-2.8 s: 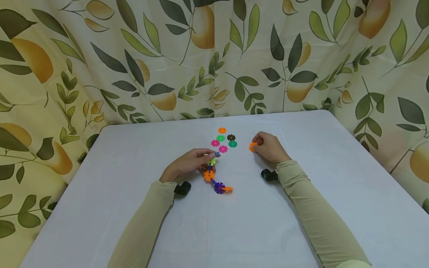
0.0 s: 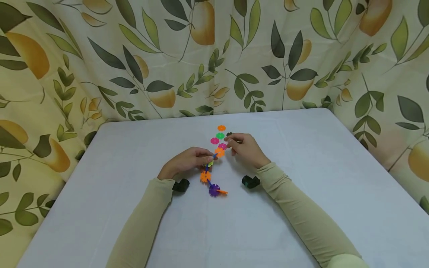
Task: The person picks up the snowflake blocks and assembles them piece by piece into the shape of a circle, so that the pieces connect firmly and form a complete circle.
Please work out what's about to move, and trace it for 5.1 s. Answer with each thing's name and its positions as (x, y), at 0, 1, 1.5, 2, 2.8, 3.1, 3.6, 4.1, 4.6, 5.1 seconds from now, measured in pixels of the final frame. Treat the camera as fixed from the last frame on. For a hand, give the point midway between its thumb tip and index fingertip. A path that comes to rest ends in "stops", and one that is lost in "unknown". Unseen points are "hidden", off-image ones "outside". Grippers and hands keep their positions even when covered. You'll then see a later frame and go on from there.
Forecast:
chain of linked snowflake blocks: (206, 176) (205, 182) (205, 183) (206, 183) (205, 184) (204, 184) (206, 184) (208, 185) (209, 187) (211, 188)
orange snowflake block: (220, 153) (212, 154) (211, 156) (211, 156) (211, 157) (211, 158) (211, 157) (209, 157) (210, 159) (210, 161)
pink snowflake block: (223, 146) (223, 147) (228, 150) (223, 151) (218, 154) (216, 154) stops
right hand: (234, 141) (231, 148) (237, 148) (231, 152) (226, 155) (225, 156) (224, 153) (237, 136) (240, 142) (241, 145)

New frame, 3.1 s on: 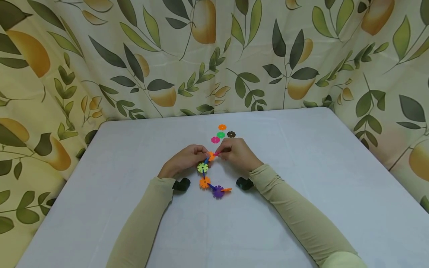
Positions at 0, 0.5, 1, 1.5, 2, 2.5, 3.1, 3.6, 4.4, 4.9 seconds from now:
chain of linked snowflake blocks: (204, 182) (207, 183) (209, 183) (209, 186) stops
teal snowflake block: (231, 142) (231, 142) (231, 142) (231, 142) (234, 143) (235, 144) (232, 149) (224, 153) (220, 155) (218, 158)
right hand: (225, 155) (225, 152) (237, 135) (241, 141) (241, 144) (242, 144) (239, 146) (232, 149) (225, 153) (224, 152)

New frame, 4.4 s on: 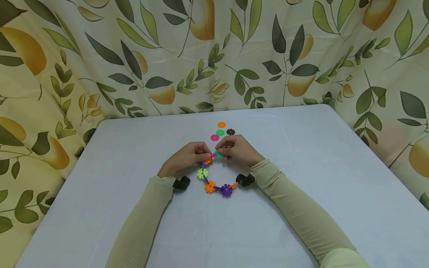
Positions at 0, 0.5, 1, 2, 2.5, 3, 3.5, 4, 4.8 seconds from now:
orange snowflake block: (208, 161) (208, 161) (201, 162) (198, 166) stops
pink snowflake block: (213, 156) (212, 157) (207, 157) (203, 160) stops
teal snowflake block: (219, 153) (218, 156) (212, 152) (208, 155) stops
brown snowflake block: (231, 132) (231, 132) (231, 132) (232, 136) (236, 139) (232, 141) (219, 146) (215, 151) (213, 154)
right hand: (225, 151) (223, 150) (237, 131) (241, 135) (244, 138) (241, 141) (228, 147) (225, 151) (222, 155)

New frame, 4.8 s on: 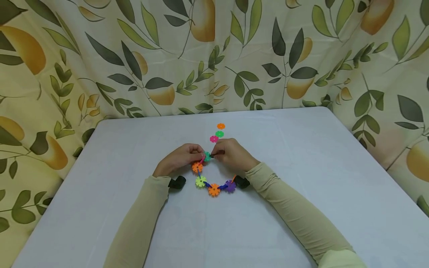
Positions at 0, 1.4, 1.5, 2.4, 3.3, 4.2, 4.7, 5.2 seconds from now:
orange snowflake block: (198, 167) (197, 170) (196, 170) (193, 173) stops
pink snowflake block: (202, 161) (200, 163) (199, 163) (196, 166) stops
teal snowflake block: (207, 156) (204, 159) (204, 159) (200, 161) stops
brown snowflake block: (212, 156) (210, 156) (210, 155) (207, 156) stops
pink snowflake block: (214, 138) (214, 138) (214, 138) (217, 140) (222, 146) (212, 153) (209, 155) (210, 151)
right hand: (221, 156) (222, 134) (221, 133) (224, 141) (230, 144) (219, 149) (217, 152) (223, 138)

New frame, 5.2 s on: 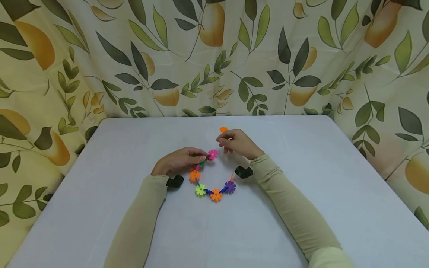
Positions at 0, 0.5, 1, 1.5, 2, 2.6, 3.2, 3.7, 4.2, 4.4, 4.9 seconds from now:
pink snowflake block: (197, 168) (193, 173) (192, 175) (191, 175) (192, 174) stops
teal snowflake block: (202, 164) (196, 167) stops
brown snowflake block: (207, 158) (201, 161) (199, 161) hidden hidden hidden hidden hidden hidden hidden hidden
pink snowflake block: (212, 154) (206, 157) (204, 158) (203, 157) (204, 157) (203, 156) (205, 156) (204, 158) stops
light green snowflake block: (223, 137) (223, 137) (222, 137) (226, 140) (229, 143) (219, 151) (212, 154) (211, 156) (210, 157) stops
right hand: (225, 141) (231, 134) (231, 137) (237, 141) (238, 142) (226, 153) (220, 157) (219, 158) (218, 159) (218, 158) (227, 142)

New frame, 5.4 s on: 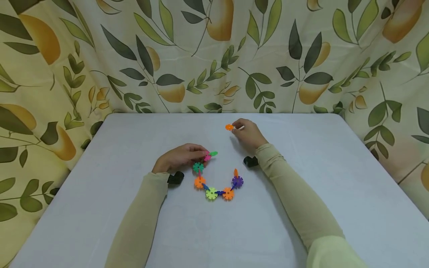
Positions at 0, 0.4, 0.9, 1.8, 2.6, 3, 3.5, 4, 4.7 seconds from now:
orange snowflake block: (229, 127) (229, 127) (229, 126) (234, 135) (238, 144) (232, 148) (224, 150) (221, 152) (217, 155)
right hand: (240, 128) (238, 124) (237, 127) (243, 134) (246, 143) (240, 145) (231, 147) (228, 150) (224, 154)

